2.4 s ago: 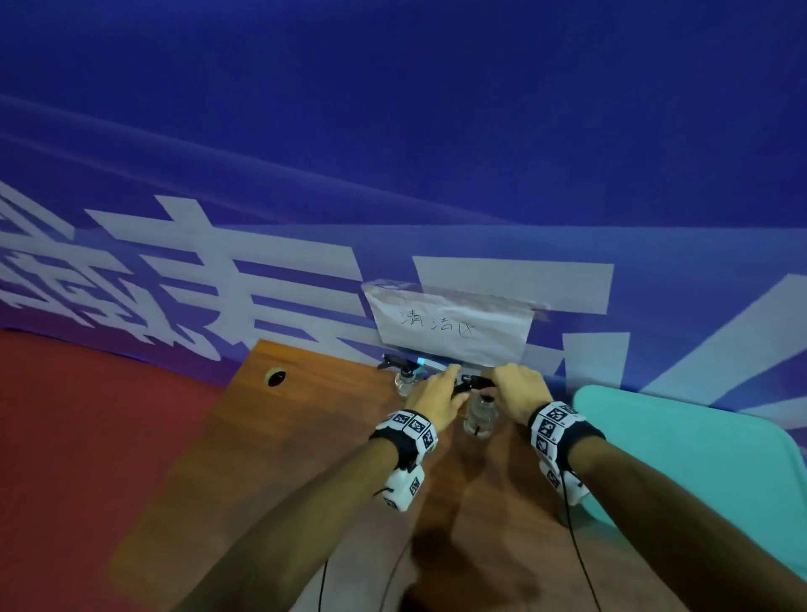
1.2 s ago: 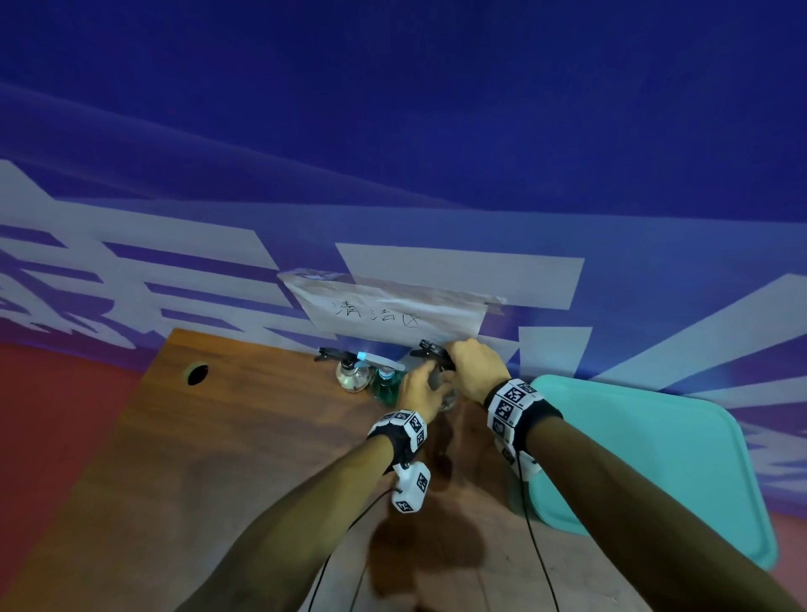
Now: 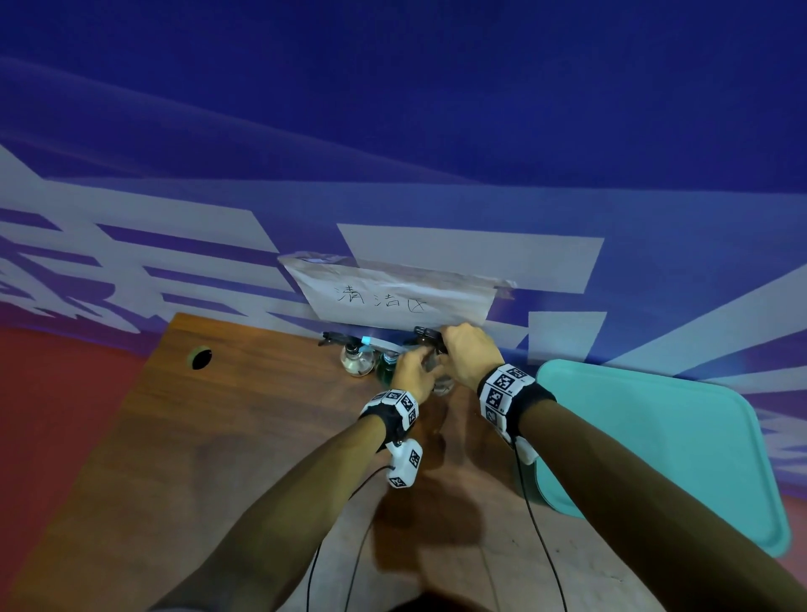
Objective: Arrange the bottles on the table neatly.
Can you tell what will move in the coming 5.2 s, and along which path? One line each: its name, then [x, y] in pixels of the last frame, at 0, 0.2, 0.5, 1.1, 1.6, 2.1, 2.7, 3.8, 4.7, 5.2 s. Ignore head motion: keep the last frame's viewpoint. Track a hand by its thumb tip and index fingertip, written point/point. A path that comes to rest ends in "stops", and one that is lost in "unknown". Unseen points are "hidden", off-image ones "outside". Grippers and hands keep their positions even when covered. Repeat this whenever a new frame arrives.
left hand: [441, 368]/[436, 360] [434, 372]/[437, 359] [437, 375]/[441, 363] [437, 374]/[438, 360] [444, 369]/[439, 364] [435, 375]/[440, 373] [435, 375]/[442, 361] [336, 477]/[340, 459] [354, 413]/[363, 388] [391, 376]/[385, 362]
right hand: [444, 356]/[446, 342] [439, 358]/[445, 341] [435, 357]/[446, 340] [436, 356]/[447, 339] [439, 356]/[446, 343] [435, 357]/[447, 342] [433, 364]/[447, 342] [467, 448]/[479, 428] [370, 388]/[385, 368] [386, 369]/[396, 341]

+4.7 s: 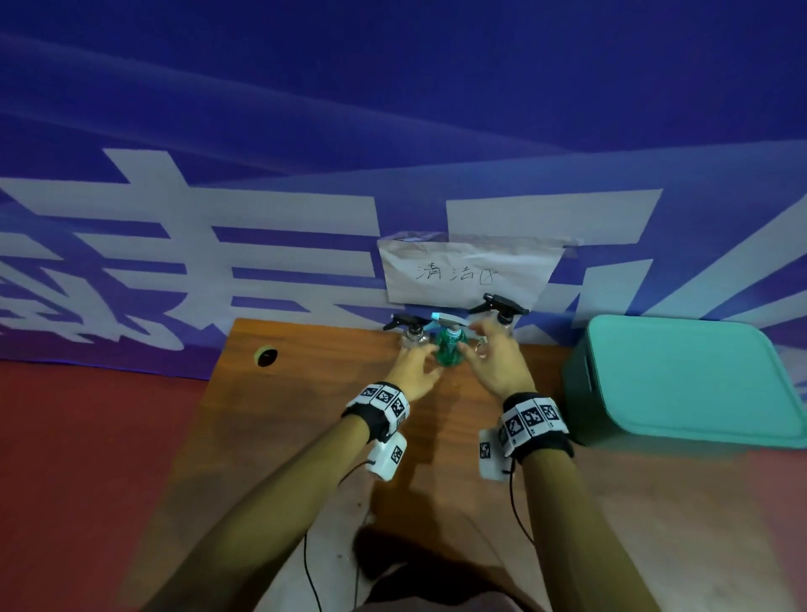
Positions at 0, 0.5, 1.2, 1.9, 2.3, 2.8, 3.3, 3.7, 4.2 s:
left hand: [442, 372]/[444, 352] [456, 348]/[447, 337] [452, 347]/[450, 345] [452, 348]/[448, 346] [451, 350]/[450, 347] [452, 349]/[450, 346] [453, 349]/[450, 347] [449, 350]/[448, 346] [458, 347]/[450, 345]
right hand: [462, 344]/[469, 328] [455, 338]/[459, 315] [450, 331]/[455, 327] [455, 334]/[457, 326] [449, 333]/[455, 326] stops

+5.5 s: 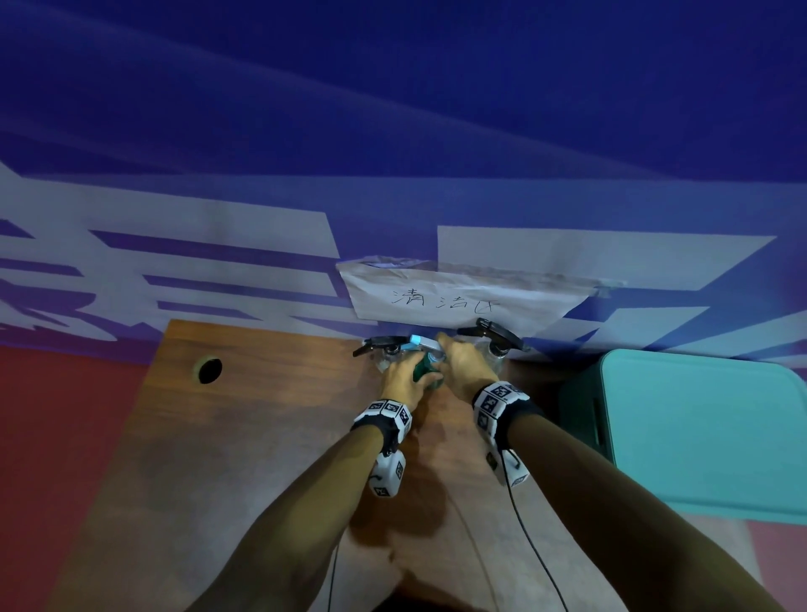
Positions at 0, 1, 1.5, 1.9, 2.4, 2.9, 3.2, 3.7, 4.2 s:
left hand: [439, 374]/[431, 359] [379, 410]/[376, 399] [387, 388]/[383, 354] unknown
right hand: [439, 364]/[437, 354] [398, 392]/[397, 362] [388, 376]/[393, 336] [399, 361]/[394, 345] [382, 359]/[385, 344] [378, 360]/[379, 345] [386, 356]/[384, 345] stops

